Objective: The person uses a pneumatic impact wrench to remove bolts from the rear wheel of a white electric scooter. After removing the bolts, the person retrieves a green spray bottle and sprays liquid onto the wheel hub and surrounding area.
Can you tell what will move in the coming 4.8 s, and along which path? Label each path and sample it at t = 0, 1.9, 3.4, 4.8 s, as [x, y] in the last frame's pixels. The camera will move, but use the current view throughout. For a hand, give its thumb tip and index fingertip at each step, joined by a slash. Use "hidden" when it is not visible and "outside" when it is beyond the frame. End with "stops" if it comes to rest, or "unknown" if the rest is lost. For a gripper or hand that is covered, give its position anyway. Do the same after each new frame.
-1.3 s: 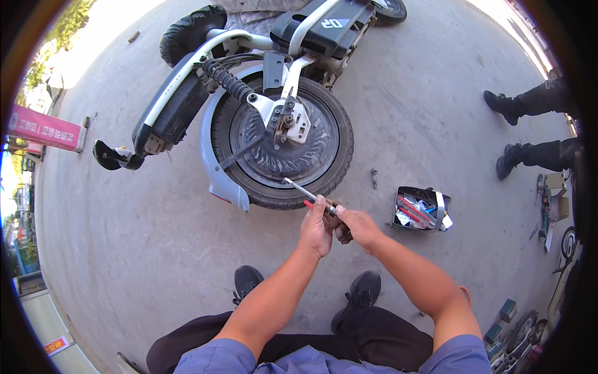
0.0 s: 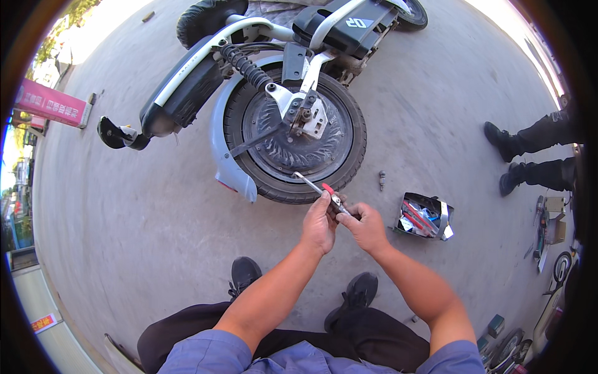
long metal tire tool with red tip: [324, 194] [326, 199] [330, 202] [378, 263]
left hand: [322, 192]/[336, 195] [323, 190]/[339, 198] [325, 194]/[336, 203] [335, 224]/[333, 224]
right hand: [342, 212]/[345, 218] [343, 214]/[343, 223] [345, 213]/[344, 221] [387, 270]/[391, 263]

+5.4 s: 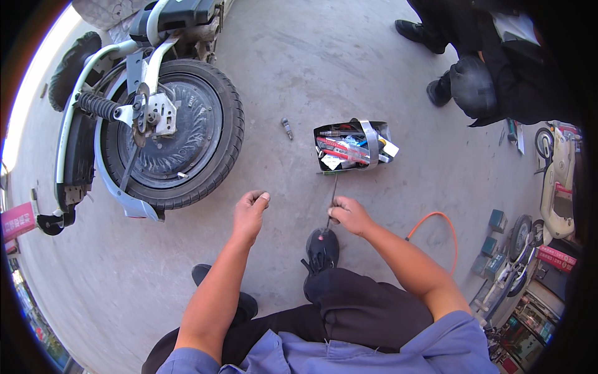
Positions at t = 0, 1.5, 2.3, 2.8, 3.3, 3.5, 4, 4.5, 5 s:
long metal tire tool with red tip: [332, 206] [325, 147] hidden hidden hidden hidden hidden hidden hidden
small metal air chuck: [287, 129] [287, 129] [287, 129] [278, 162] [305, 217] [301, 222] [283, 209] [300, 207] [298, 202]
orange air hose: [443, 215] [443, 215] [443, 215] [443, 215] [443, 215] [443, 215] [443, 215] [444, 226] [316, 211]
left hand: [266, 196]/[266, 195] [264, 198]/[265, 199] [256, 205]/[257, 207] [180, 198]/[187, 190] [220, 180]/[234, 179] [298, 202]/[307, 212] [277, 196]/[279, 196] [295, 202]/[297, 203] [292, 191]/[296, 200]
right hand: [332, 212]/[330, 211] [336, 142]/[328, 145] [282, 152]/[282, 136] [281, 167]/[276, 163] [315, 214]/[309, 210] [301, 224]/[295, 219] [401, 254]/[402, 240] [403, 259]/[401, 246] [329, 219]/[324, 198]

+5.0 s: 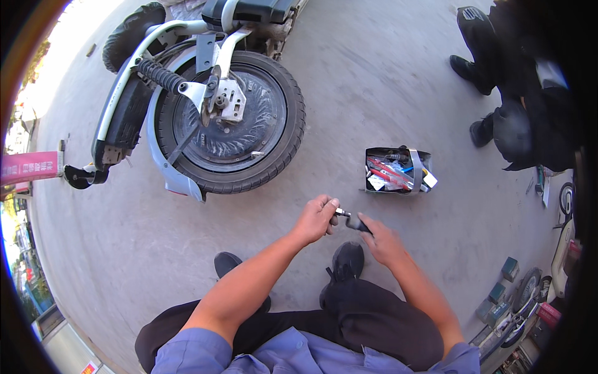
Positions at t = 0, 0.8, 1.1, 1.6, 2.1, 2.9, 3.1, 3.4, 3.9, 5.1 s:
small metal air chuck: [340, 212] [342, 223] [332, 227] [330, 236] [335, 209] [308, 126] [303, 114] [301, 113] [293, 120] [292, 122]
orange air hose: [359, 224] [350, 236] [342, 242] [339, 256] [405, 307] [370, 261] [374, 262] [376, 271] [373, 275] [377, 274]
left hand: [337, 201]/[338, 210] [344, 217]/[342, 209] [344, 201]/[347, 207] [340, 207]/[346, 224] [316, 181]/[321, 187] [224, 198]/[247, 180] [231, 181]/[239, 164] [213, 174]/[227, 153] stops
right hand: [363, 235]/[362, 214] [348, 241]/[347, 216] [339, 240]/[337, 218] [328, 249]/[334, 225] [340, 220]/[341, 206] [303, 132]/[310, 125] [300, 120]/[308, 112] [299, 119]/[307, 109] [287, 125]/[306, 115] [287, 127]/[304, 117]

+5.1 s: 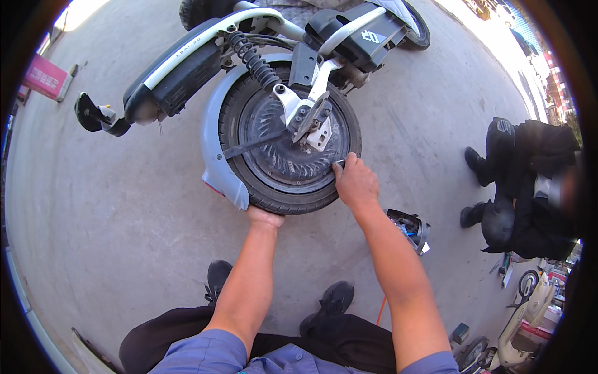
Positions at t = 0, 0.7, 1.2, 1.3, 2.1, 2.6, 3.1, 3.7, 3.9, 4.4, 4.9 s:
small metal air chuck: [339, 164] [340, 162] [340, 162] [339, 162] [364, 257] [371, 287] stops
orange air hose: [381, 311] [381, 310] [382, 310] [382, 311] [434, 284] [427, 311] stops
scooter rear wheel with hub motor: [290, 140] [290, 139] [290, 139] [289, 139] [294, 140] [290, 136] [302, 139] [296, 138] [306, 144] [288, 133] [285, 133]
left hand: [247, 180]/[268, 166] [249, 179]/[268, 165] [249, 179]/[267, 165] [248, 178]/[267, 163] [265, 196]/[264, 184] [263, 179]/[262, 176] [290, 191]/[288, 203] [263, 191]/[267, 196] [291, 197]/[289, 205] [240, 182]/[253, 184] [230, 181]/[244, 184]
right hand: [335, 166]/[352, 163] [335, 166]/[352, 163] [336, 165]/[352, 163] [335, 165]/[352, 163] [362, 264]/[367, 258] [372, 291]/[374, 286] [311, 287]/[311, 282] stops

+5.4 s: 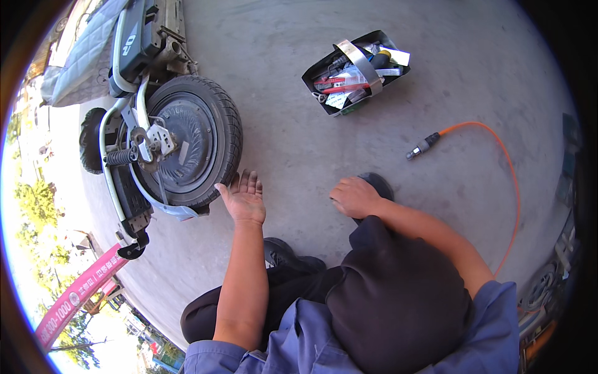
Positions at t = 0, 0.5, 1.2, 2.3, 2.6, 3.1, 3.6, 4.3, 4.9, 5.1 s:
left hand: [214, 183]/[239, 172] [196, 201]/[215, 184] [194, 199]/[213, 185] [191, 204]/[207, 188] [200, 197]/[219, 182] [202, 197]/[224, 185] [213, 183]/[234, 173] [192, 199]/[209, 186] [199, 197]/[218, 184] [191, 201]/[205, 188]

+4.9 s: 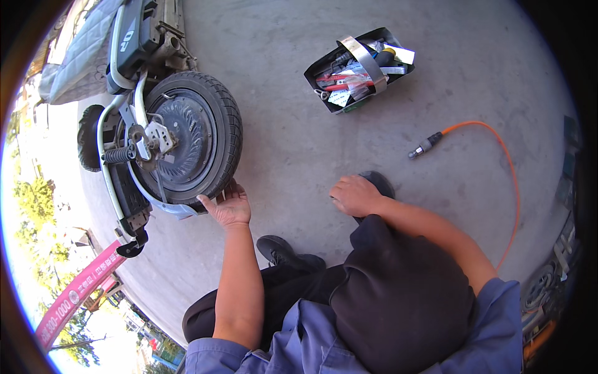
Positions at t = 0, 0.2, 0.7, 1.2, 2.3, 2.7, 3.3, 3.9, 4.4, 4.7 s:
black toolbox with metal handle: [359, 71] [359, 71] [359, 71] [359, 71] [463, 93] stops
left hand: [198, 196]/[217, 181] [190, 200]/[204, 186] [234, 166]/[251, 163] [292, 170]/[292, 173] [294, 167]/[296, 170] [295, 167]/[296, 170] [299, 158]/[301, 168] [244, 188]/[247, 210] [191, 353]/[195, 346] [131, 354]/[130, 354]
right hand: [338, 201]/[338, 198] [338, 200]/[338, 197] [337, 201]/[338, 197] [341, 163]/[342, 156] [486, 74]/[489, 77] [353, 115]/[353, 101] [423, 103]/[425, 90] [356, 174]/[363, 152] outside outside

